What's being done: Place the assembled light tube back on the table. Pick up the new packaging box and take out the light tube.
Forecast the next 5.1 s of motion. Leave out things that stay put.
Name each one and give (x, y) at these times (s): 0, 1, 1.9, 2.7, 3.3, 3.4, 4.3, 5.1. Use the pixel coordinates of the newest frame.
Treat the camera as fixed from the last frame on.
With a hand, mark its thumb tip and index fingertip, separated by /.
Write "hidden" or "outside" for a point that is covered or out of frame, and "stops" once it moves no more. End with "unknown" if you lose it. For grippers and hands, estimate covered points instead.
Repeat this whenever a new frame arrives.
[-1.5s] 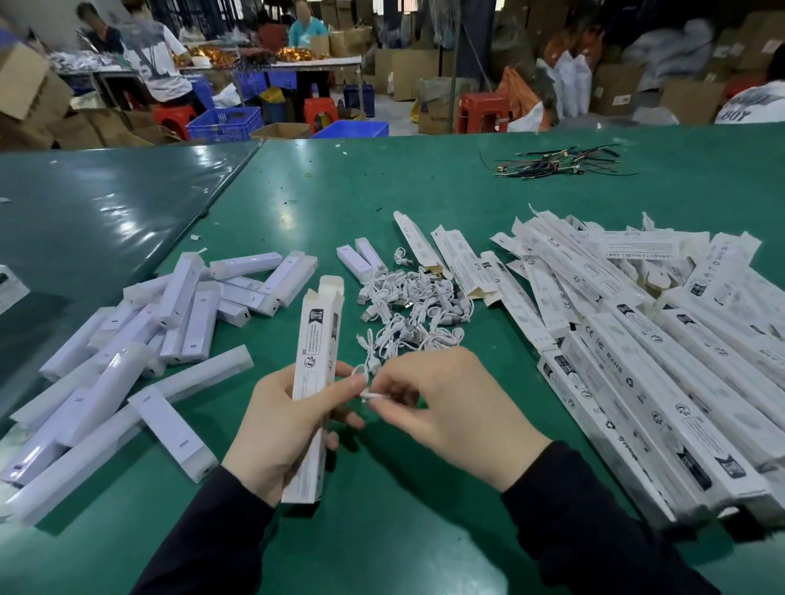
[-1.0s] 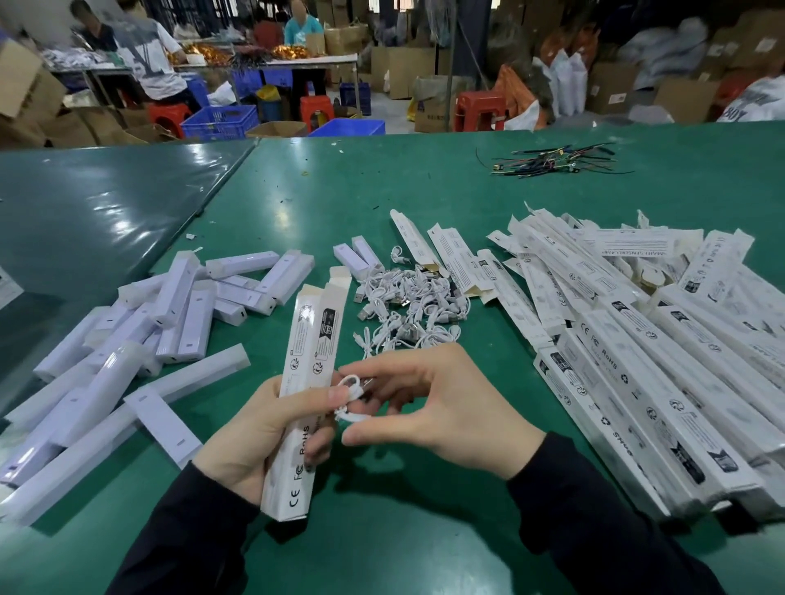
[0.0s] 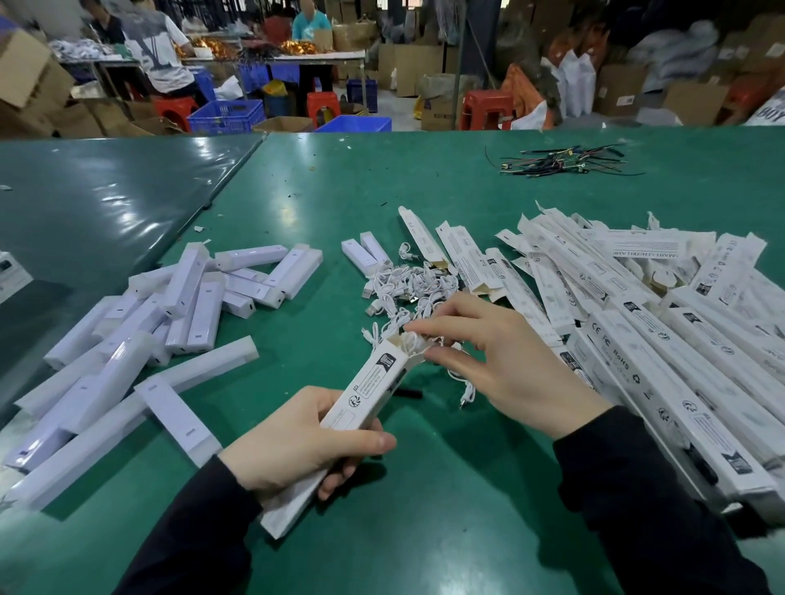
white printed packaging box: (345, 432) (347, 438) (357, 426) (353, 435) (371, 449) (372, 449) (371, 463) (298, 473)
left hand: (402, 452)/(376, 442) (405, 452)/(383, 451) (407, 435)/(396, 432) (384, 380)/(398, 337) (409, 381)/(386, 338) (407, 378)/(383, 340) (410, 396)/(379, 361) (373, 336)/(432, 378)
right hand: (426, 348)/(405, 328) (406, 350)/(416, 353) (437, 308)/(424, 327) (407, 321)/(400, 321) (381, 354)/(384, 338) (383, 357)/(383, 338) (394, 337)/(375, 341) (378, 393)/(368, 363)

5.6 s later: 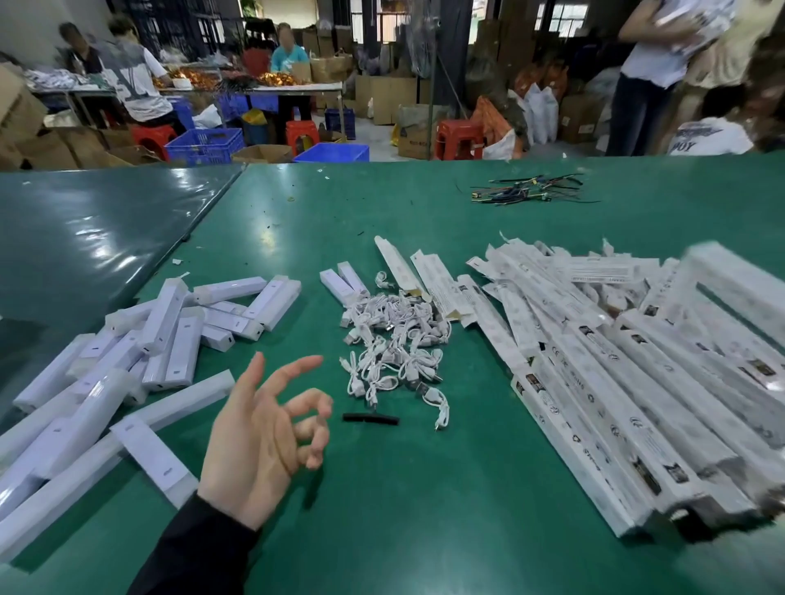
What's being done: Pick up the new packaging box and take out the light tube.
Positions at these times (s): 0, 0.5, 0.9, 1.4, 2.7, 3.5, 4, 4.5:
white printed packaging box: (491, 323) (491, 323) (491, 323) (491, 323) (365, 313) (336, 429) (361, 463) (368, 470)
short white light tube: (183, 402) (183, 402) (183, 402) (180, 409) (257, 419) (255, 427) stops
coiled white charging cable: (435, 406) (435, 406) (435, 406) (434, 400) hidden (464, 394) stops

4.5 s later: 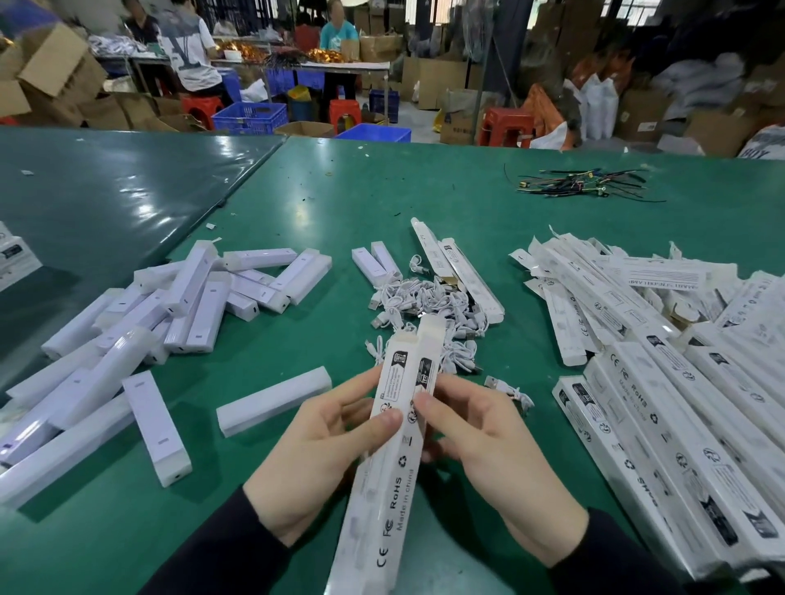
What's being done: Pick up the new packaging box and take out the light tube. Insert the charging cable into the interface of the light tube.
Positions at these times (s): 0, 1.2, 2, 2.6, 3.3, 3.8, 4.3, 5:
white printed packaging box: (388, 466) (434, 484) (425, 494) (417, 506) (356, 511) (324, 377) (288, 387) (303, 388)
short white light tube: (273, 401) (273, 401) (273, 401) (273, 401) (273, 401) (273, 401) (273, 401) (431, 295)
left hand: (403, 417)/(414, 363) (429, 463)/(417, 360) (424, 476)/(410, 387) (433, 479)/(428, 418) (417, 443)/(406, 373) (355, 368)/(371, 360) (290, 330)/(320, 343) (290, 333)/(354, 345)
right hand: (414, 393)/(390, 381) (408, 400)/(421, 354) (403, 414)/(410, 385) (428, 368)/(401, 391) (414, 404)/(403, 406) (370, 453)/(387, 434) (378, 418)/(364, 379) (433, 310)/(463, 268)

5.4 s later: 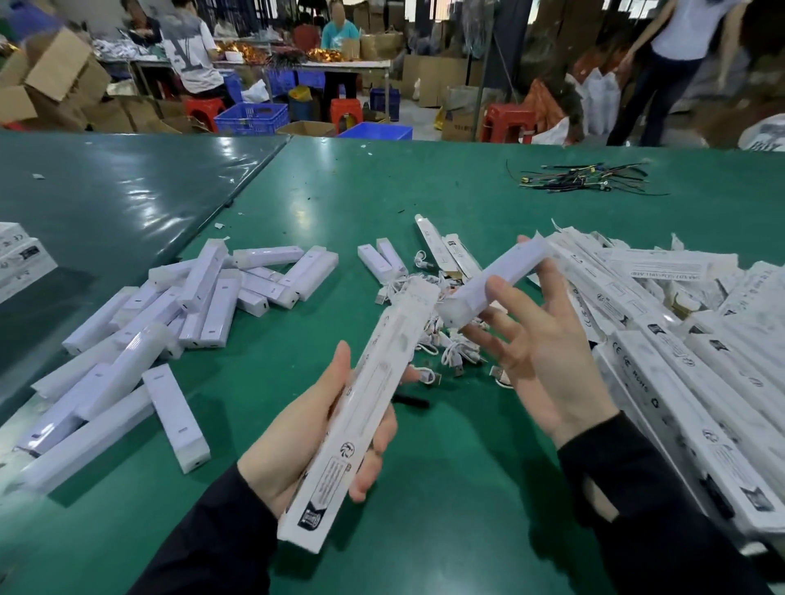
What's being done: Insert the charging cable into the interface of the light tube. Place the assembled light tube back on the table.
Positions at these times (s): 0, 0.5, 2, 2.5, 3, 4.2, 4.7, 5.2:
white printed packaging box: (361, 415) (369, 432) (386, 462) (379, 458) (345, 490) (319, 497) (341, 494) (346, 481)
short white light tube: (494, 281) (492, 290) (536, 344) (538, 355) (477, 412) (477, 368) hidden hidden
left hand: (356, 341)/(428, 377) (395, 369)/(412, 407) (426, 421)/(446, 437) (424, 429)/(445, 388) (394, 457)/(452, 404) (387, 472)/(408, 420) unknown
right hand: (489, 282)/(512, 233) (488, 285)/(480, 268) (533, 320)/(534, 316) (539, 306)/(523, 301) (487, 342)/(467, 335) (487, 338)/(479, 332) (430, 368)/(433, 363) (445, 343)/(417, 376)

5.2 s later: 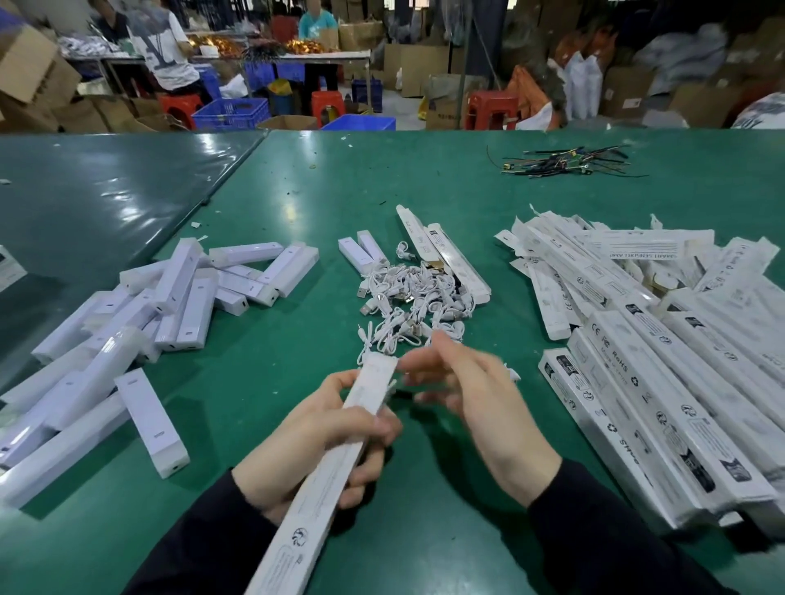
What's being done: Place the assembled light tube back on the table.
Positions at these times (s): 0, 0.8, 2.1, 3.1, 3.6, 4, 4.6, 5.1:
white printed packaging box: (324, 478) (314, 457) (316, 469) (330, 497) (328, 499) (345, 484) (383, 483) (406, 469)
coiled white charging cable: (513, 374) (391, 382) (396, 420) (399, 385) hidden hidden hidden hidden
left hand: (401, 448)/(391, 385) (379, 398)/(373, 355) (410, 453)/(386, 378) (405, 493)/(436, 454) (402, 487)/(431, 447) (376, 451)/(412, 374) (403, 411)/(427, 381) (424, 437)/(407, 361)
right hand: (420, 334)/(394, 368) (391, 390)/(386, 363) (391, 396)/(369, 420) (399, 400)/(383, 390) (393, 390)/(391, 413) (395, 393)/(401, 375) (387, 396)/(381, 396) (415, 360)/(416, 361)

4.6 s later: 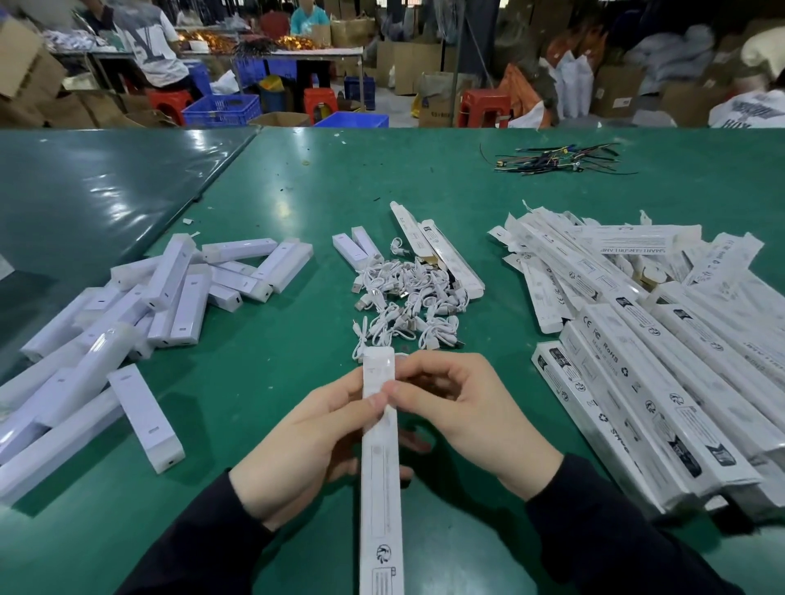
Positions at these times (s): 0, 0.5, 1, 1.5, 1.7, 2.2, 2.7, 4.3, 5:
white printed packaging box: (380, 472) (403, 458) (380, 370) (377, 375) (385, 381) (360, 485) (358, 478) hidden hidden
left hand: (399, 402)/(423, 372) (421, 426)/(403, 353) (395, 385)/(392, 304) (392, 397)/(416, 327) (397, 412)/(414, 323) (417, 465)/(425, 375) (419, 446)/(388, 383) unknown
right hand: (384, 387)/(377, 387) (411, 352)/(412, 352) (429, 326)/(416, 320) (422, 339)/(404, 336) (420, 350)/(402, 344) (412, 368)/(388, 367) (406, 355)/(376, 360) unknown

